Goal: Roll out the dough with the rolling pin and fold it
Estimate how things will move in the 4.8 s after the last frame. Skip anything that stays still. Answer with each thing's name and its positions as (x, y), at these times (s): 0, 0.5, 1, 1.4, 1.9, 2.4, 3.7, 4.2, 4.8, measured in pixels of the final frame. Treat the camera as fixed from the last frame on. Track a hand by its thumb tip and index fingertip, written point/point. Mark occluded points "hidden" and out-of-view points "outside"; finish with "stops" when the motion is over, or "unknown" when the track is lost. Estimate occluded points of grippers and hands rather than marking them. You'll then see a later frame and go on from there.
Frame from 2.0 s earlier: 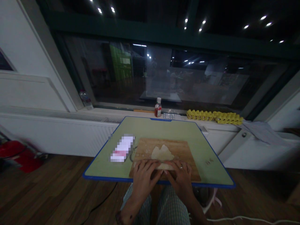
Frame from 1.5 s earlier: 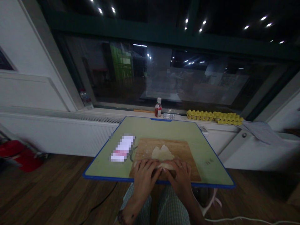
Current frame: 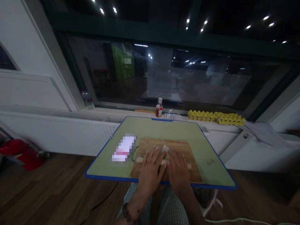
wooden rolling pin: (164, 162) (164, 162) (164, 162) (164, 162) (164, 160) (164, 159) (164, 149) (165, 144) (164, 145)
left hand: (163, 164)/(165, 152) (162, 164)/(165, 151) (161, 165)/(164, 151) (160, 170)/(164, 154) (161, 168)/(164, 153) (162, 165)/(164, 149) (169, 154)/(166, 139) (168, 142)/(163, 133) (165, 138)/(161, 133)
right hand: (170, 163)/(168, 152) (169, 164)/(169, 151) (166, 166)/(169, 152) (166, 170)/(169, 155) (166, 167)/(168, 153) (167, 162)/(168, 151) (167, 144)/(164, 141) (167, 137)/(165, 134) (168, 141)/(164, 135)

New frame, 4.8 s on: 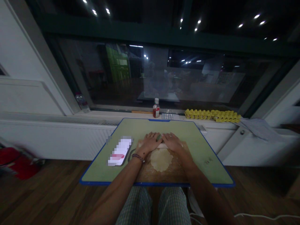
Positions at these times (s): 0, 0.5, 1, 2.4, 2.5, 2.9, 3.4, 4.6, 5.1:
wooden rolling pin: (162, 146) (161, 148) (162, 150) (163, 157) (162, 156) (162, 158) (162, 160) (161, 164) (161, 166)
left hand: (162, 139)/(159, 134) (159, 143)/(160, 139) (158, 146)/(160, 141) (144, 149)/(147, 139) (144, 149)/(147, 140) (144, 151)/(148, 142) (143, 155)/(147, 146) (141, 163)/(146, 151) (141, 167)/(146, 153)
right hand: (166, 141)/(162, 136) (164, 144)/(162, 139) (165, 146)/(163, 142) (181, 147)/(180, 140) (181, 148)/(180, 141) (179, 149)/(176, 143) (179, 151)/(177, 144) (178, 157)/(177, 149) (177, 158)/(176, 152)

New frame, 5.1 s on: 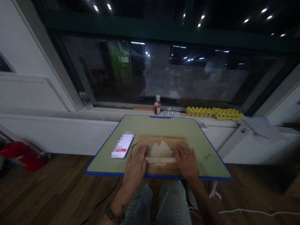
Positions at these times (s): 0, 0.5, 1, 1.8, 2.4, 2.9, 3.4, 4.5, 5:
left hand: (142, 160)/(147, 147) (144, 161)/(149, 149) (147, 166)/(149, 154) (150, 147)/(150, 142) (150, 154)/(152, 147) (151, 148)/(153, 146) (151, 148)/(153, 148) stops

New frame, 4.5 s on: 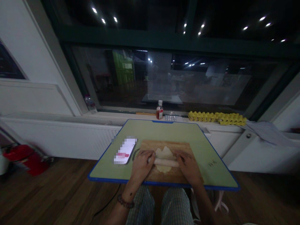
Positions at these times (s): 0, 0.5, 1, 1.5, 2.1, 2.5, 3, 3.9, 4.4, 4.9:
wooden rolling pin: (165, 162) (165, 162) (165, 162) (165, 162) (165, 160) (187, 143) (188, 145) (181, 151) (187, 147) (184, 155)
left hand: (154, 155)/(156, 155) (153, 155)/(156, 155) (154, 155)/(155, 155) (154, 155)/(155, 155) (152, 153)/(152, 147) (160, 160)/(159, 151) (164, 167)/(163, 155) stops
right hand: (178, 155)/(174, 153) (178, 155)/(174, 153) (178, 155)/(174, 153) (178, 156)/(175, 154) (169, 163)/(169, 159) (185, 151)/(182, 149) (176, 145)/(179, 154) (167, 152)/(173, 158) (172, 149)/(178, 157) (166, 159)/(172, 163)

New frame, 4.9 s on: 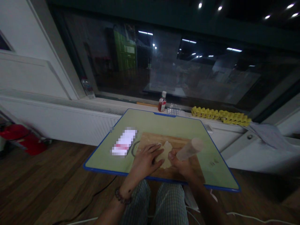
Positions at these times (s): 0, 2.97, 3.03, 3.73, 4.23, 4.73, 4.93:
wooden rolling pin: (187, 152) hidden hidden (172, 142) (165, 149) (166, 151) (166, 152)
left hand: (162, 161)/(164, 150) (158, 156)/(162, 150) (158, 157)/(162, 149) (152, 147)/(148, 134) (143, 148)/(145, 138) (154, 149)/(156, 145) (154, 149)/(156, 144)

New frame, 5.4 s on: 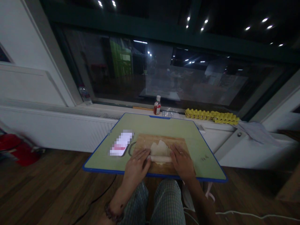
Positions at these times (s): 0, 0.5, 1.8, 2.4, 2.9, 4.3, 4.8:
wooden rolling pin: (161, 159) (161, 154) stops
left hand: (150, 158)/(152, 151) (152, 151)/(153, 143) (153, 148)/(156, 145) (154, 146)/(157, 143) (155, 146)/(155, 146) stops
right hand: (172, 153)/(170, 146) (170, 148)/(167, 145) (165, 144)/(163, 138) (161, 143)/(161, 144) (162, 142)/(160, 144) (165, 142)/(163, 141) (170, 148)/(166, 143)

